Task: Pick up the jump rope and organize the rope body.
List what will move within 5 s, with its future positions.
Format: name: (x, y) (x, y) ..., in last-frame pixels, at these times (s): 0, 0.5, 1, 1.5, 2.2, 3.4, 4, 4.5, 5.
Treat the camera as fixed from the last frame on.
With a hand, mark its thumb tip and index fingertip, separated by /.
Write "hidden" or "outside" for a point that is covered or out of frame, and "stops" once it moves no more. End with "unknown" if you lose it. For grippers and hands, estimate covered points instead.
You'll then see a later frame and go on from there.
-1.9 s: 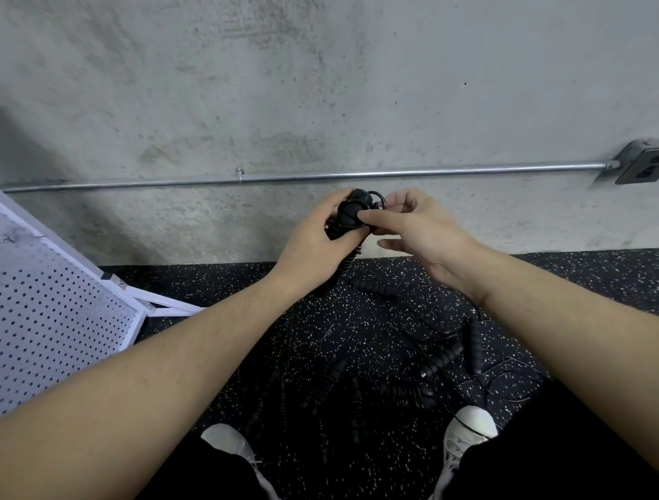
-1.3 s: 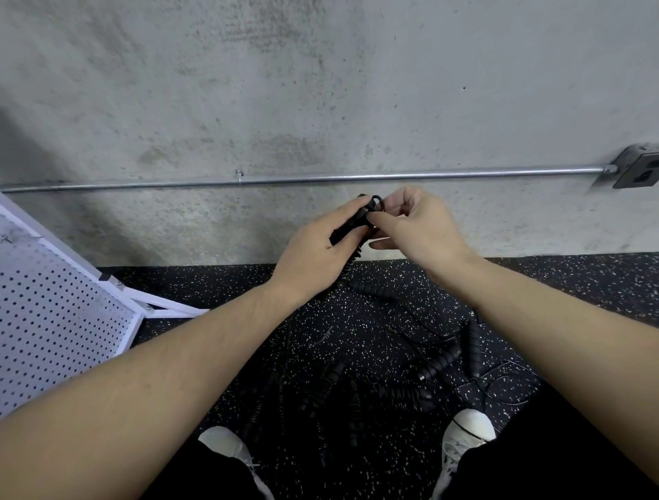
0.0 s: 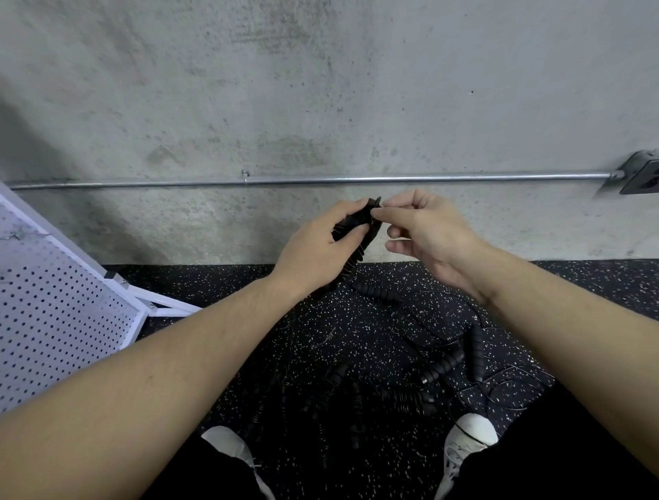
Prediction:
coiled black jump rope: (355, 232) (366, 234) (370, 249) (350, 243) (360, 244) (358, 260) (329, 290) (293, 308) (267, 329)
left hand: (363, 226)/(369, 199) (373, 232)/(382, 206) (382, 243)/(363, 196) (366, 248)/(352, 193) (378, 228)/(359, 211) (390, 270)/(358, 239) (362, 280)/(351, 262) (330, 287)/(312, 264) (286, 335)/(262, 300)
right hand: (371, 214)/(380, 206) (380, 219)/(396, 197) (380, 200)/(403, 188) (376, 216)/(389, 204) (383, 193)/(411, 188) (392, 218)/(401, 206) (373, 225)/(392, 217) (355, 250)/(350, 248) (314, 300)/(314, 302)

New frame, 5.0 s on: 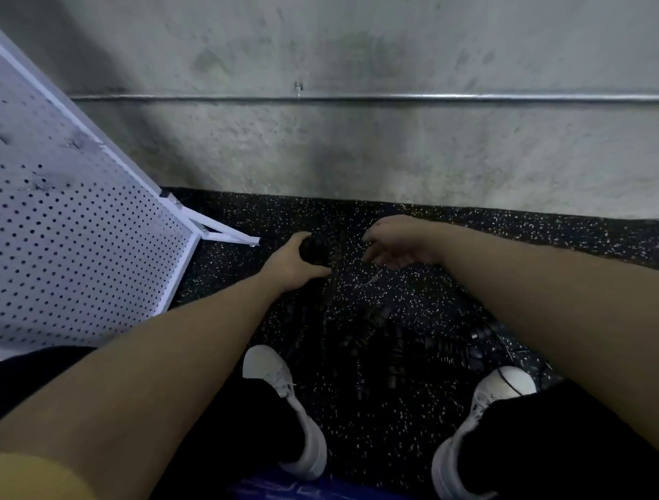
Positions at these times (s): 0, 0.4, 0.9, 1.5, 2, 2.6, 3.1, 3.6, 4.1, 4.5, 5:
coiled black jump rope: (314, 263) (302, 299) (299, 330) hidden hidden hidden hidden hidden hidden hidden hidden
black jump rope with foam handles: (434, 241) (434, 241) (434, 241) (434, 241) (434, 241) (441, 249) (465, 200) (442, 179) (381, 175) (481, 201) (476, 237)
left hand: (332, 271)/(310, 233) (309, 303)/(302, 275) (333, 272)/(331, 259) (418, 255)/(418, 245) (451, 262)/(453, 253) (437, 256)/(448, 243) (470, 209)/(483, 196) (490, 140)/(491, 134) (377, 102)/(376, 93) (583, 188)/(549, 170) (562, 169)/(556, 191)
right hand: (366, 237)/(365, 240) (363, 258)/(361, 263) (377, 239)/(375, 243) (478, 222)/(474, 222) (489, 241)/(485, 244) (481, 264)/(477, 266) (495, 214)/(488, 210) (534, 145)/(520, 136) (515, 158)/(506, 195) (596, 57)/(606, 71) outside/(597, 128)

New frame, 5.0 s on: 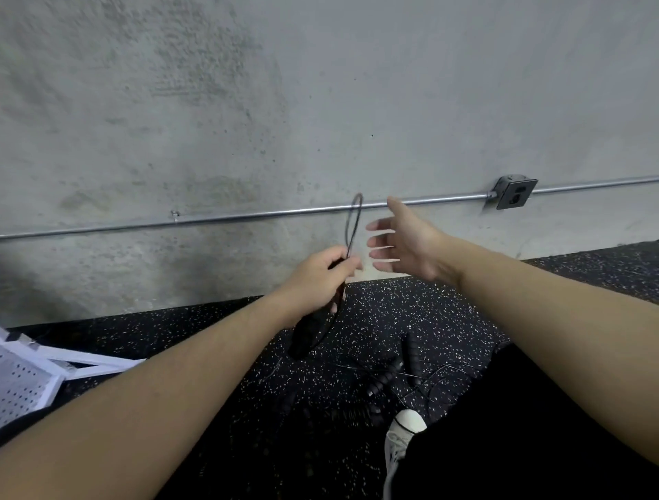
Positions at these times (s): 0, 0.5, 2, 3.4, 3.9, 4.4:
black jump rope with foam handles: (319, 309) (307, 278) (268, 304) (313, 296) (330, 298) (326, 307)
left hand: (355, 257)/(357, 270) (303, 226)/(307, 232) (308, 267)/(311, 258) (343, 239)/(347, 243) (360, 269)/(364, 261) (353, 254)/(355, 266)
right hand: (387, 203)/(367, 231) (340, 256)/(332, 269) (376, 259)/(374, 273) (387, 251)/(389, 276) (400, 260)/(402, 282) (411, 273)/(415, 294)

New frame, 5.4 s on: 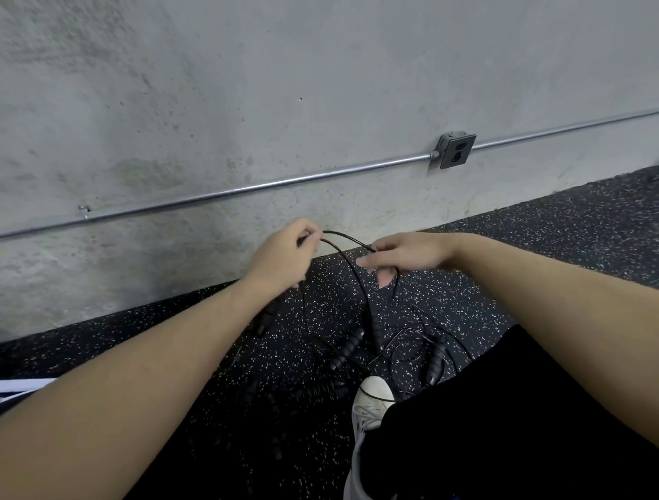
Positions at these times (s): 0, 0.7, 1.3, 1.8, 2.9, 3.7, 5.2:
black jump rope with foam handles: (280, 294) (325, 263) (257, 295) (334, 260) (339, 263) (352, 279) (335, 325)
left hand: (317, 233)/(321, 239) (343, 246)/(348, 251) (277, 240)/(288, 234) (334, 246)/(335, 259) (344, 252)/(342, 258) (355, 271)/(340, 237) (371, 280)/(377, 292)
right hand: (357, 260)/(371, 272) (353, 246)/(353, 256) (370, 251)/(364, 265) (348, 256)/(366, 264) (345, 248)/(355, 258) (361, 224)/(350, 233) (353, 227)/(346, 235)

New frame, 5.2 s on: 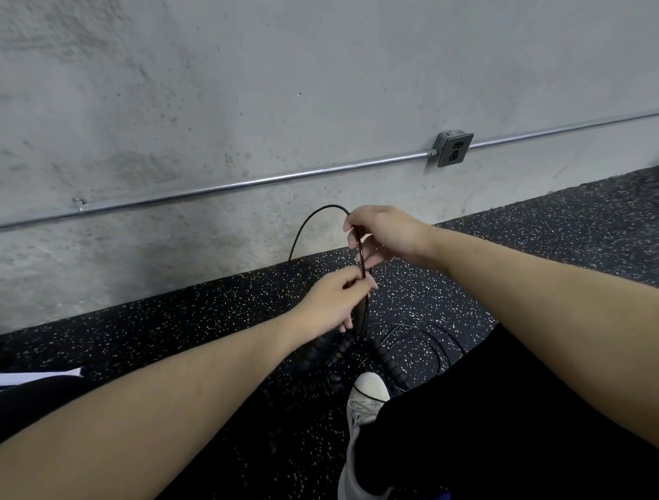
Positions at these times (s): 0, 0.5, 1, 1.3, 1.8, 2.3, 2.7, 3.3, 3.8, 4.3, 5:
black jump rope with foam handles: (332, 320) (322, 301) (310, 300) (320, 320) (315, 289) (303, 297) (277, 290) (200, 261) (151, 221) (152, 237) (168, 248)
left hand: (368, 276)/(374, 288) (341, 235)/(351, 243) (329, 235)/(335, 241) (371, 280)/(372, 285) (326, 217)/(333, 229) (326, 232)/(326, 240) (306, 235)/(299, 240) (165, 188)/(183, 204) (114, 196)/(154, 204) (151, 220)/(176, 211) (145, 239)/(194, 240)
right hand: (351, 222)/(344, 231) (376, 243)/(364, 236) (349, 237)/(351, 251) (351, 213)/(343, 224) (348, 249)/(334, 252) (316, 209)/(305, 220) (290, 192)/(289, 218) (148, 228)/(162, 248) (113, 198)/(128, 207) (147, 189)/(185, 246) (194, 179)/(232, 203)

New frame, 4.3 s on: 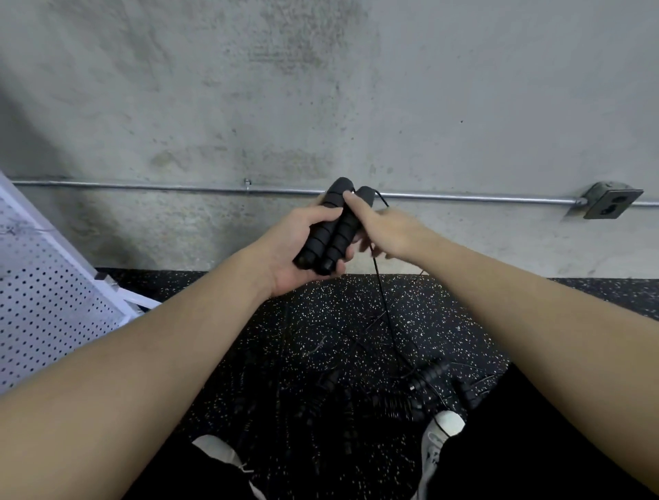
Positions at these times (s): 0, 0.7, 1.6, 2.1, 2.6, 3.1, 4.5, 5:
black jump rope with foam handles: (335, 229) (347, 241) (329, 210) (323, 199) (318, 191) (310, 191) (403, 292) (366, 288)
left hand: (343, 215)/(357, 211) (344, 230)/(369, 239) (332, 221)/(329, 192) (328, 209)/(324, 198) (341, 201)/(341, 201) (327, 194)/(336, 212) (380, 325)/(381, 288) (361, 303)/(356, 294)
right hand: (346, 188)/(352, 242) (380, 187)/(407, 214) (394, 195)/(387, 214) (357, 200)/(353, 218) (334, 220)/(342, 241) (347, 236)/(357, 258) (385, 265)/(395, 266) (333, 260)/(345, 267)

